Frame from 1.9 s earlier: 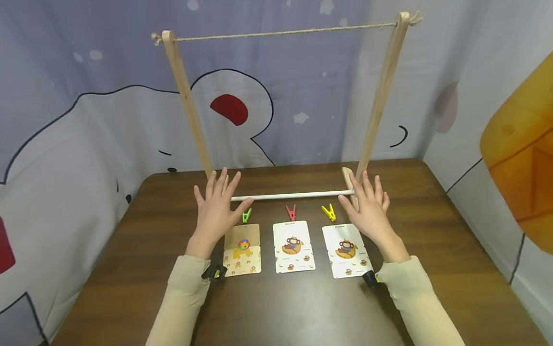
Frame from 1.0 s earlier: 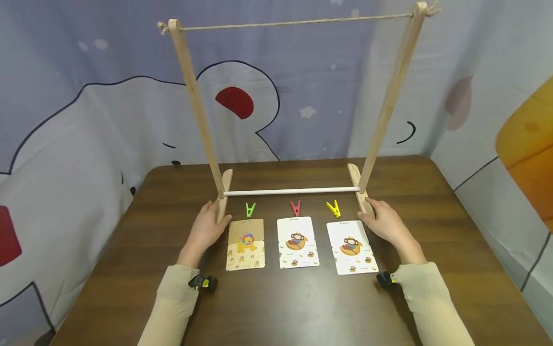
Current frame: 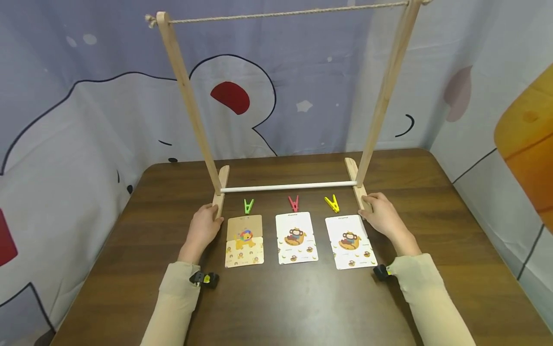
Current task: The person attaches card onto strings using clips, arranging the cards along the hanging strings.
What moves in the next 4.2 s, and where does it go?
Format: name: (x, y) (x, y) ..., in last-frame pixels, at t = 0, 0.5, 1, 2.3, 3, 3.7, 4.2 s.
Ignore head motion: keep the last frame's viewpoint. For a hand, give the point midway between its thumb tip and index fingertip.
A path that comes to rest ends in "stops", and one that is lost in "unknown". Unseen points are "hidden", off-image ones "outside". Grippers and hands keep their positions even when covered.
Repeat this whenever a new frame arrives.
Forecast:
white monkey card: (351, 241) (351, 241) (351, 241) (351, 241) (350, 250) (332, 235) hidden
left hand: (218, 210) (219, 210) (241, 204) (333, 226) (333, 235) (323, 214) unknown
right hand: (357, 203) (357, 203) (358, 198) (325, 199) stops

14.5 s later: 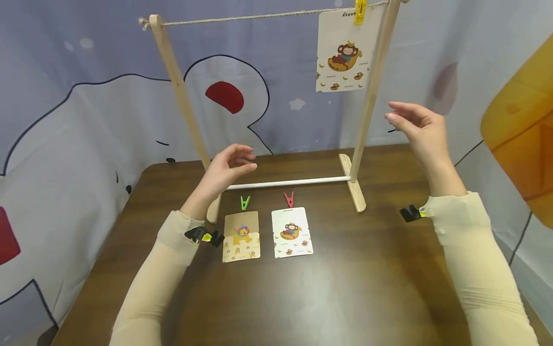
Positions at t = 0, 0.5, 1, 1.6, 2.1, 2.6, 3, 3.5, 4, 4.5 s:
red clothespin: (289, 200) (289, 200) (289, 200) (289, 200) (288, 199) (294, 188) (306, 187) (317, 186) stops
left hand: (252, 159) (250, 179) (252, 191) (256, 199) (256, 198) (257, 199) (262, 199) (273, 206) (281, 216) (281, 219)
right hand: (382, 112) (365, 148) (310, 170) (285, 190) (284, 198) (289, 187) (302, 178) (311, 181) stops

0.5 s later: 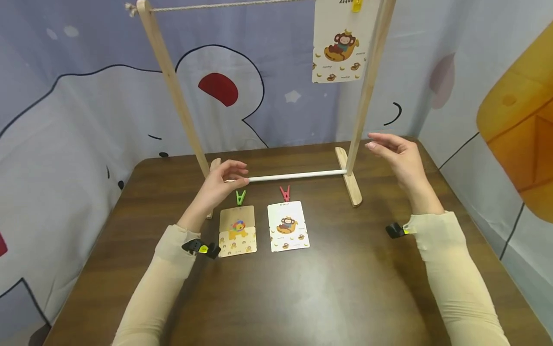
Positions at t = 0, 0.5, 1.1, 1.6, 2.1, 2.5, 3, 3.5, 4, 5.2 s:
red clothespin: (285, 194) (285, 194) (285, 194) (284, 194) (290, 182) (302, 181) (313, 181) (315, 182) stops
left hand: (245, 174) (248, 186) (251, 194) (251, 193) (253, 194) (258, 194) (269, 201) (277, 211) stops
right hand: (361, 141) (307, 165) (281, 185) (279, 193) (285, 181) (298, 173) (307, 175) (309, 178) stops

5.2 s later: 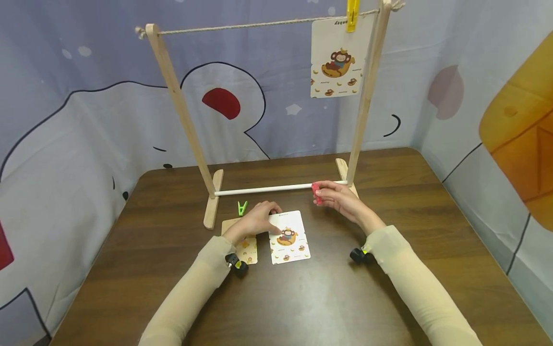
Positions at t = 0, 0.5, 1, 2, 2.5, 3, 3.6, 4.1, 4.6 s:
white monkey card: (289, 237) (288, 235) (284, 219) (281, 178) (285, 143) (284, 120) (287, 89) (278, 71) hidden
red clothespin: (317, 194) (313, 194) (320, 198) (317, 206) (321, 205) (323, 200) (327, 196) (328, 186) hidden
left hand: (279, 222) (279, 219) (275, 202) (273, 170) (271, 136) (267, 110) (275, 81) (267, 57) unknown
right hand: (311, 189) (310, 193) (314, 191) (316, 204) (319, 203) (321, 200) (326, 192) (328, 183) unknown

